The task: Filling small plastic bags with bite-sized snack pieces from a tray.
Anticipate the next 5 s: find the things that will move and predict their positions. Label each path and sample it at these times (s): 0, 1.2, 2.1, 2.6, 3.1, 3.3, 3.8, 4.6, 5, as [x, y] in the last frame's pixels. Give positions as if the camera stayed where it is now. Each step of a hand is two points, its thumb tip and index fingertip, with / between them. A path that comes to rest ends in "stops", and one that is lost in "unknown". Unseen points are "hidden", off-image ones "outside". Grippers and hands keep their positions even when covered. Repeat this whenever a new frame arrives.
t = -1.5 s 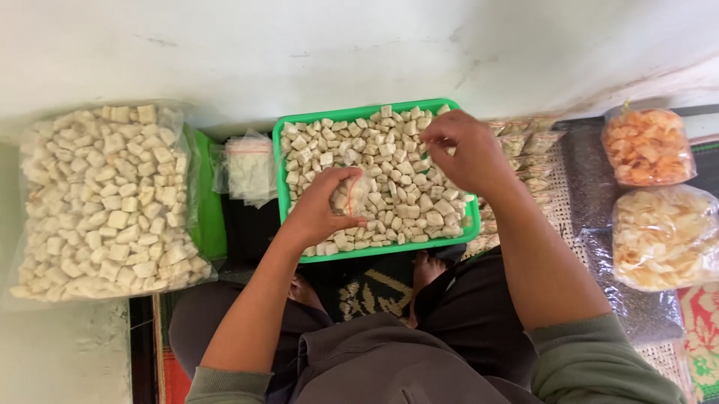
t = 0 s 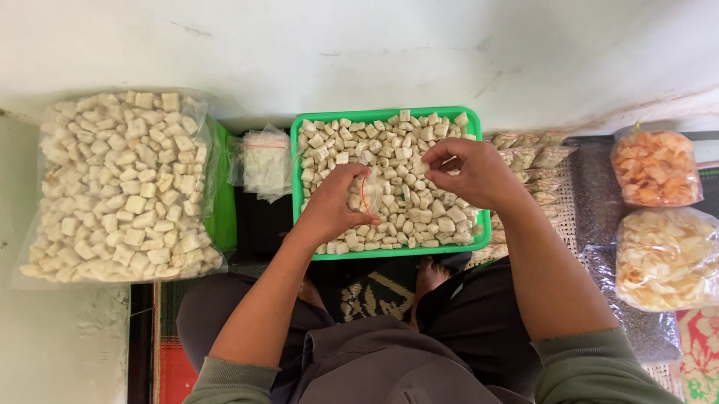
small clear zip bag with red strip: [365, 194] [366, 201] [366, 217] [364, 216] [364, 216] [367, 215] [364, 205] [351, 193] [352, 194]
left hand: [380, 227]/[367, 173] [380, 235]/[374, 181] [374, 252]/[375, 202] [376, 246]/[372, 207] [371, 243]/[368, 209] [370, 241]/[376, 199] [371, 235]/[375, 187] [371, 223]/[360, 172] [372, 222]/[359, 173]
right hand: [435, 178]/[428, 162] [375, 204]/[376, 203] [373, 210]/[372, 214] [371, 206]/[366, 208] [371, 209]/[365, 212] [381, 209]/[374, 206] [420, 167]/[414, 158] [438, 162]/[437, 153] [437, 161]/[436, 154]

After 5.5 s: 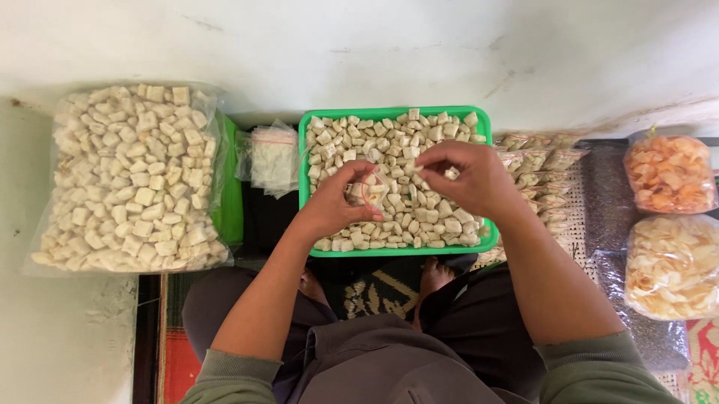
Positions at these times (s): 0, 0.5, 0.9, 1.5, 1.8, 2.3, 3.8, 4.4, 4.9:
small clear zip bag with red strip: [367, 192] [376, 214] [372, 220] [375, 211] [374, 201] [371, 190] [378, 203] [369, 213] [367, 212]
left hand: [385, 220]/[375, 169] [381, 242]/[389, 203] [375, 248]/[390, 218] [377, 232]/[389, 192] [382, 237]/[386, 183] [387, 221]/[378, 172] [377, 200]/[385, 184] [374, 188]/[387, 187] [374, 184]/[385, 183]
right hand: [424, 176]/[420, 163] [394, 216]/[385, 217] [388, 218]/[378, 227] [410, 196]/[392, 198] [384, 220]/[374, 210] [378, 221]/[376, 207] [393, 200]/[391, 201] [386, 212]/[380, 204] [384, 212]/[380, 203]

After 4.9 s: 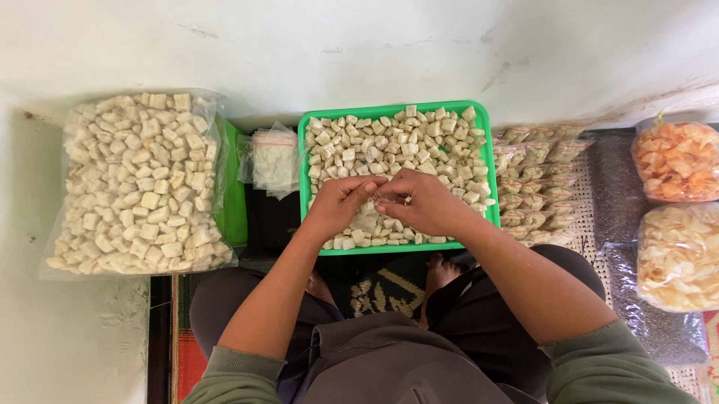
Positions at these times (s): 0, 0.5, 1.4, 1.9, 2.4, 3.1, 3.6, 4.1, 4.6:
small clear zip bag with red strip: [367, 210] [372, 199] [369, 205] [370, 202] [513, 131] [512, 110] [506, 109] [523, 122] [529, 140]
left hand: [372, 183]/[384, 181] [378, 200]/[378, 180] [377, 191]/[371, 180] [371, 188]/[369, 179] [340, 182]/[340, 166] [335, 171]/[337, 159] [332, 166]/[334, 153] [344, 161]/[344, 149] [356, 153]/[358, 142]
right hand: [384, 210]/[379, 201] [387, 187]/[384, 184] [388, 192]/[385, 191] [380, 197]/[382, 187] [541, 116]/[544, 111] [530, 101]/[523, 99] [530, 102]/[515, 91] [551, 112]/[544, 98] [552, 141]/[548, 119]

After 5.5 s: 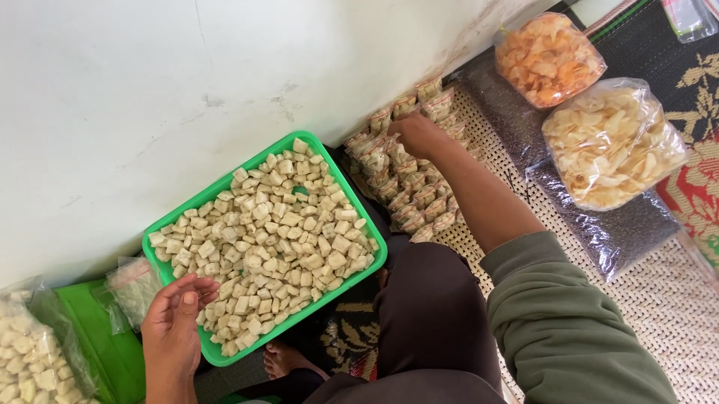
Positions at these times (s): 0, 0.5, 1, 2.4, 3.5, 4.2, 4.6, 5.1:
small clear zip bag with red strip: [399, 153] [405, 143] hidden [384, 168] stops
small clear zip bag with red strip: hidden hidden hidden [130, 308] [86, 325] [198, 309] [211, 305] [208, 285]
left hand: [194, 294]/[193, 276] [196, 292]/[197, 276] [156, 295]/[153, 284] [131, 326]/[134, 322] [59, 342]/[54, 340] [161, 324]/[148, 313] [223, 312]/[209, 300] [219, 309]/[225, 305]
right hand: [402, 140]/[390, 138] [417, 132]/[406, 113] [345, 247]/[333, 228] [232, 315]/[226, 309] [180, 311]/[167, 307] [224, 297]/[220, 288] [226, 314]/[222, 316] [226, 320]/[227, 319]

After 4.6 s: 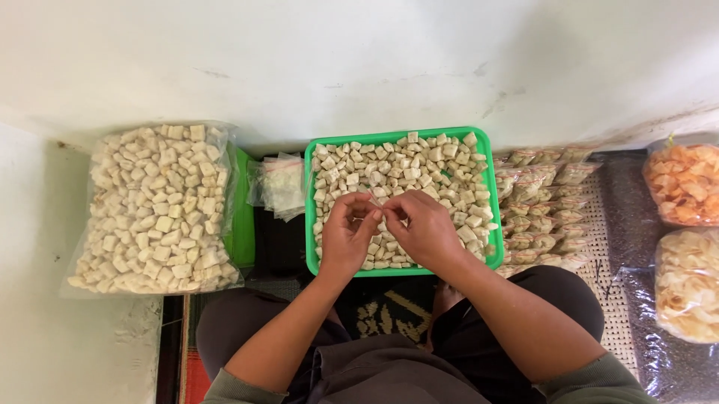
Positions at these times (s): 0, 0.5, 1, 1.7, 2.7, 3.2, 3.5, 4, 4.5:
small clear zip bag with red strip: [377, 200] [378, 185] [375, 192] [380, 187] [373, 189] [376, 192] [373, 191] [375, 200] [380, 197]
left hand: [380, 211]/[371, 197] [372, 208]/[374, 209] [376, 212]/[373, 209] [376, 212]/[374, 209] [377, 211]/[380, 219] [375, 215]/[381, 221] [375, 216]/[380, 220] [377, 219]/[376, 223] [372, 218]/[371, 225]

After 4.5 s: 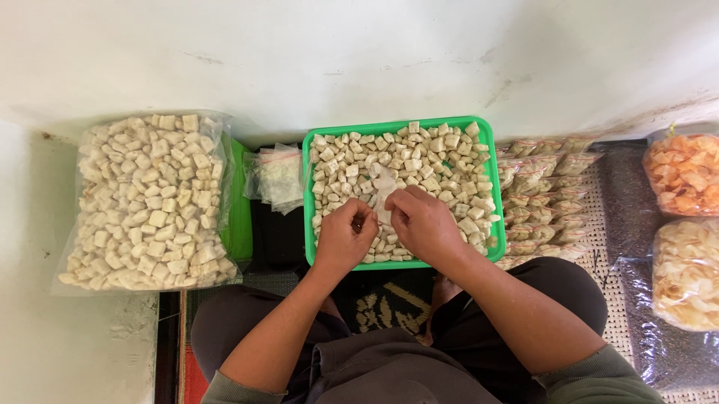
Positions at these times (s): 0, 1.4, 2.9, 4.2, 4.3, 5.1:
small clear zip bag with red strip: [382, 194] [370, 215] [381, 200] [383, 199] [383, 198] [377, 198]
left hand: [373, 215]/[372, 222] [391, 247]/[383, 184] [390, 219]/[380, 179] [390, 214]/[377, 174] stops
right hand: [396, 207]/[390, 209] [383, 222]/[387, 218] [487, 172]/[483, 170] [434, 215]/[431, 208] [437, 197]/[433, 189] [424, 208]/[426, 201]

